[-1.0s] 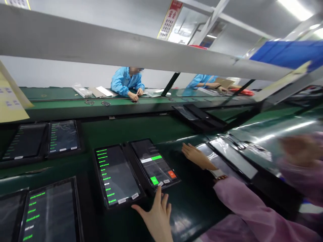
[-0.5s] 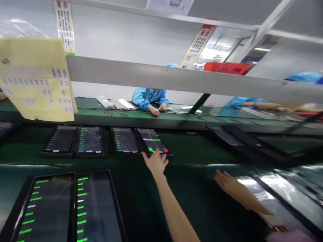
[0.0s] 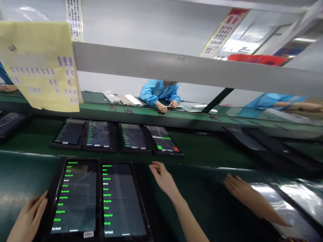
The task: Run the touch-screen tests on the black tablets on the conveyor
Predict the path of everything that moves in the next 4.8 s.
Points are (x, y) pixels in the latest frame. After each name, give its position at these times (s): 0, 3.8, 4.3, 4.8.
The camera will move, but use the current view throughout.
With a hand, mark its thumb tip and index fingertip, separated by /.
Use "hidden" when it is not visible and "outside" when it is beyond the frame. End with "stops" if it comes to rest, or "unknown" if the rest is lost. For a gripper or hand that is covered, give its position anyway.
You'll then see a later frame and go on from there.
black tray with two tablets: (99, 200) (143, 214) stops
left hand: (49, 192)/(51, 186) (108, 191)/(104, 173) (111, 201)/(108, 177) (111, 219)/(107, 180)

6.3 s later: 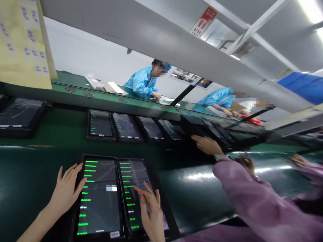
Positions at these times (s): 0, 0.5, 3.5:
black tray with two tablets: (121, 198) (121, 198) (82, 215)
right hand: (141, 198)/(137, 196) (139, 198)/(135, 193) (125, 198)/(132, 179)

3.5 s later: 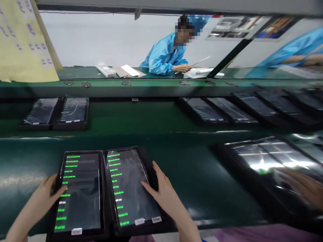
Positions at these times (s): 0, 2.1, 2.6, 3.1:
black tray with two tablets: (104, 192) hidden (160, 178) (152, 165)
black tray with two tablets: (58, 112) (58, 112) (58, 112) (75, 108)

